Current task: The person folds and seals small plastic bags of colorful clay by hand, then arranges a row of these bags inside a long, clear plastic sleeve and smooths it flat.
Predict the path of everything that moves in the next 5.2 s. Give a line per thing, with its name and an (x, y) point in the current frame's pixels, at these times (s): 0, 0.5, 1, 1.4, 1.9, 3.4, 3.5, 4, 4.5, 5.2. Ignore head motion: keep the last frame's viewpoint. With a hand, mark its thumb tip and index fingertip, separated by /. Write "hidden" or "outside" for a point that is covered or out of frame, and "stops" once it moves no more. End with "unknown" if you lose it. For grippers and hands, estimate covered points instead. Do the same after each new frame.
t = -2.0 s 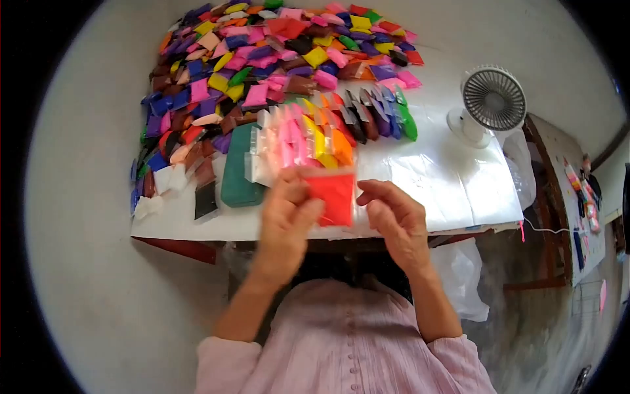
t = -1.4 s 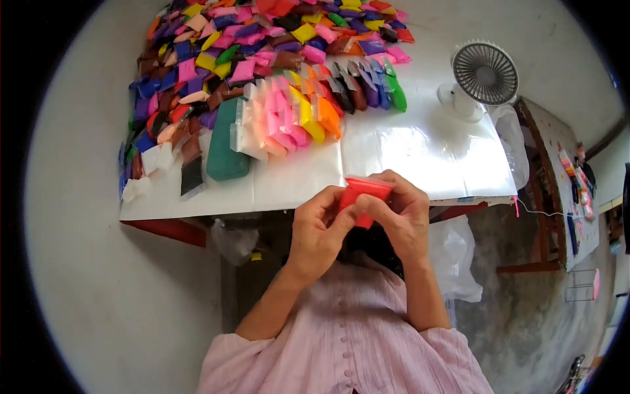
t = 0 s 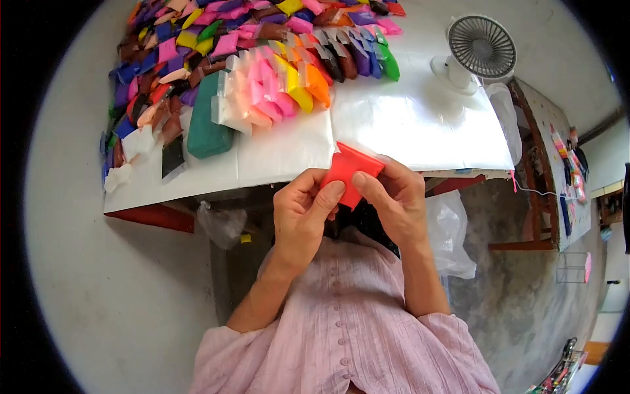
red clay bag: (351, 174) (360, 175) (347, 168) (348, 171) (363, 152) (332, 83) stops
black clay bag: (172, 158) (172, 158) (172, 158) (172, 158) (172, 158) (172, 158) (172, 158) (172, 155) (170, 161) (335, 180)
left hand: (339, 181)/(345, 183) (338, 192)/(339, 183) (328, 187)/(326, 186) (331, 190)/(327, 192) (330, 169)/(329, 155) (304, 150)/(303, 140) (277, 151)/(276, 141) (175, 160)/(158, 168) (172, 175)/(151, 167) (333, 205)/(324, 181)
right hand: (359, 172)/(354, 169) (370, 155)/(360, 170) (356, 197)/(370, 196) (365, 188)/(374, 194) (377, 158)/(365, 162) (336, 114)/(339, 103) (338, 122)/(342, 113) (341, 128)/(344, 120) (331, 138)/(332, 128) (326, 187)/(340, 182)

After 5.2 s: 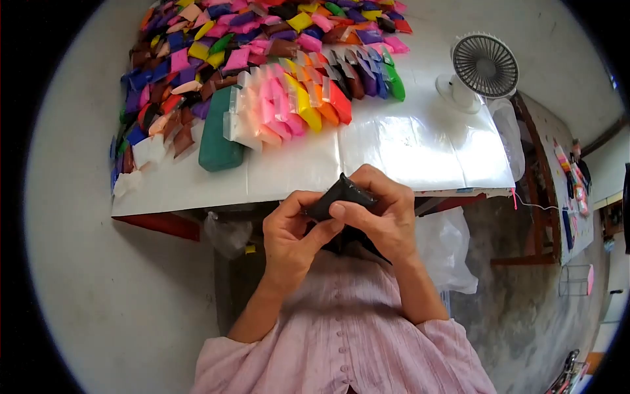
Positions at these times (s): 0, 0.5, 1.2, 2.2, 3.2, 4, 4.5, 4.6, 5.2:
black clay bag: (341, 200) (344, 205) (346, 210) (359, 197) (357, 205) (353, 192) (357, 188) (358, 188) (384, 184)
left hand: (338, 224)/(331, 201) (345, 229)/(336, 207) (345, 234)/(337, 216) (346, 218)/(345, 205) (341, 221)/(335, 214) (340, 207)/(331, 211) (344, 207)/(335, 210) (345, 208)/(340, 211) (352, 207)/(355, 194)
right hand: (333, 207)/(345, 202) (335, 201)/(350, 202) (339, 204)/(344, 199) (356, 205)/(361, 192) (361, 177)/(356, 193) (365, 210)/(380, 209) (368, 208)/(386, 216) (371, 209)/(388, 219) (386, 188)/(383, 194)

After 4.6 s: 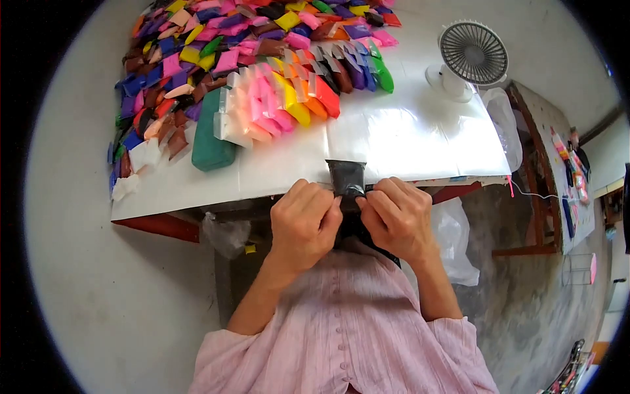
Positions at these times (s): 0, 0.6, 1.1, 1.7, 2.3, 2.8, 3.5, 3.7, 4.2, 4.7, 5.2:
black clay bag: (346, 179) (371, 173) (353, 96) (340, 94) stops
brown clay bag: (177, 143) (177, 143) (177, 143) (177, 143) (177, 143) (175, 140) (258, 158) (305, 168) (322, 187) (325, 195) (330, 189)
left hand: (334, 200)/(328, 203) (340, 198)/(342, 185) (322, 158)/(320, 151) (320, 160)/(319, 153) (223, 152)/(227, 141) (185, 136)/(165, 147) (269, 177)/(224, 148) (304, 195)/(270, 153) (319, 203)/(313, 188) (324, 209)/(322, 194) (318, 206)/(317, 191)
right hand: (361, 199)/(378, 209) (372, 176)/(370, 184) (348, 109)/(361, 94) (350, 112)/(351, 99) (347, 136)/(354, 130) (347, 141)/(351, 135) (279, 183)/(285, 164) (301, 178)/(309, 174) (321, 191)/(328, 187) (328, 185)/(340, 201) (328, 191)/(325, 190)

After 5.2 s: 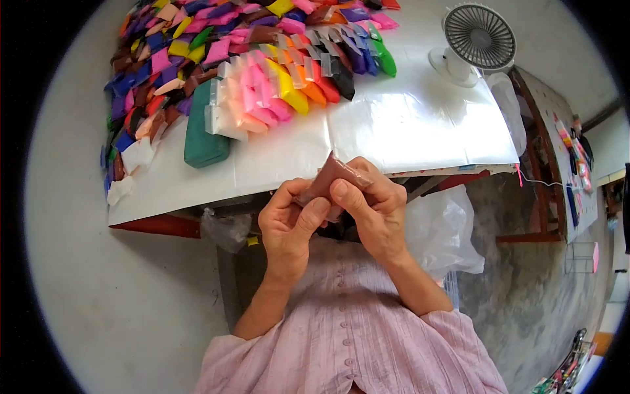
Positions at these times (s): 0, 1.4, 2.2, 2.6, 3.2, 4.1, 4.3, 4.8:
brown clay bag: (333, 183) (352, 179) (355, 201) (351, 205) (364, 196) (358, 182) (359, 169) (388, 84)
left hand: (321, 202)/(319, 185) (331, 189)/(332, 175) (345, 215)/(341, 214) (347, 217)/(341, 217) (342, 208)/(337, 207) (343, 204)/(339, 209) (340, 194)/(336, 189) (324, 144)/(319, 133)
right hand: (331, 187)/(328, 184) (348, 195)/(356, 176) (351, 192)/(360, 197) (354, 183)/(357, 199) (375, 161)/(374, 182) (376, 199)/(384, 206) (383, 183)/(379, 195) (383, 103)/(397, 101)

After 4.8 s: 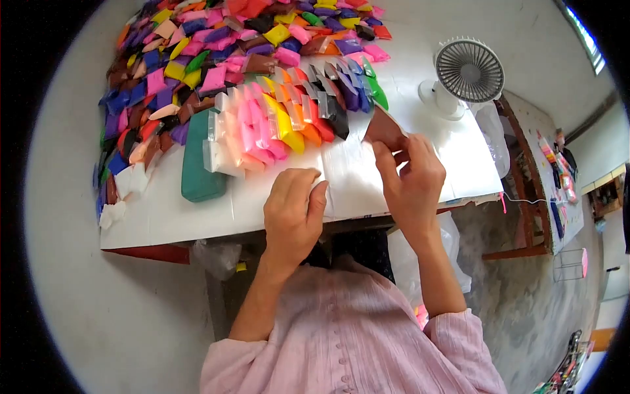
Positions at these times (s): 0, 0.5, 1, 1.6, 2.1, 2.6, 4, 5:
brown clay bag: (384, 129) (355, 119) stops
purple clay bag: (164, 98) (164, 98) (164, 98) (164, 98) (164, 98) (166, 88) (375, 204) (373, 211)
left hand: (321, 186)/(317, 176) (321, 187)/(319, 184) (323, 189)/(320, 185) (157, 173)/(166, 163) (153, 101)/(148, 102) (167, 91)/(154, 87) (377, 215)/(374, 200) (369, 226)/(371, 197)
right hand: (378, 148)/(391, 146) (359, 134)/(365, 128) (359, 132)/(362, 121) (352, 172)/(358, 171) (352, 171)/(358, 172) (352, 170)/(360, 170) (374, 189)/(376, 193) (390, 179)/(381, 209)

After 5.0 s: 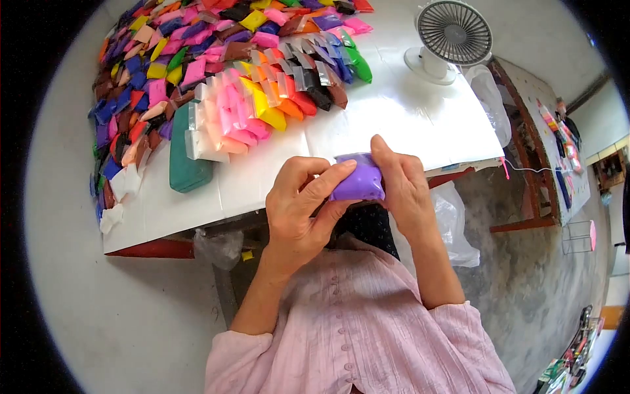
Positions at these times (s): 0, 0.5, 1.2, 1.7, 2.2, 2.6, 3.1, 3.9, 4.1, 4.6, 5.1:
purple clay bag: (357, 180) (351, 198) (355, 185) (348, 179) (360, 181) (362, 174) (348, 173) (354, 167) (362, 163) (365, 151) (353, 82)
left hand: (353, 196)/(350, 164) (353, 203)/(346, 191) (339, 193)/(329, 169) (338, 179)/(343, 177) (354, 193)/(357, 183) (343, 207)/(336, 197) (331, 195)/(328, 191) (333, 193)/(332, 197) (320, 187)/(334, 178) (357, 173)/(352, 137) (347, 152)/(353, 139)
right hand: (372, 144)/(366, 177) (356, 202)/(364, 189) (364, 197)/(366, 173) (366, 185)/(376, 167) (360, 167)/(360, 174) (358, 153)/(351, 168) (372, 187)/(384, 186) (372, 191)/(377, 194) (374, 189)/(379, 187) (357, 177)/(376, 150) (362, 102)/(362, 88)

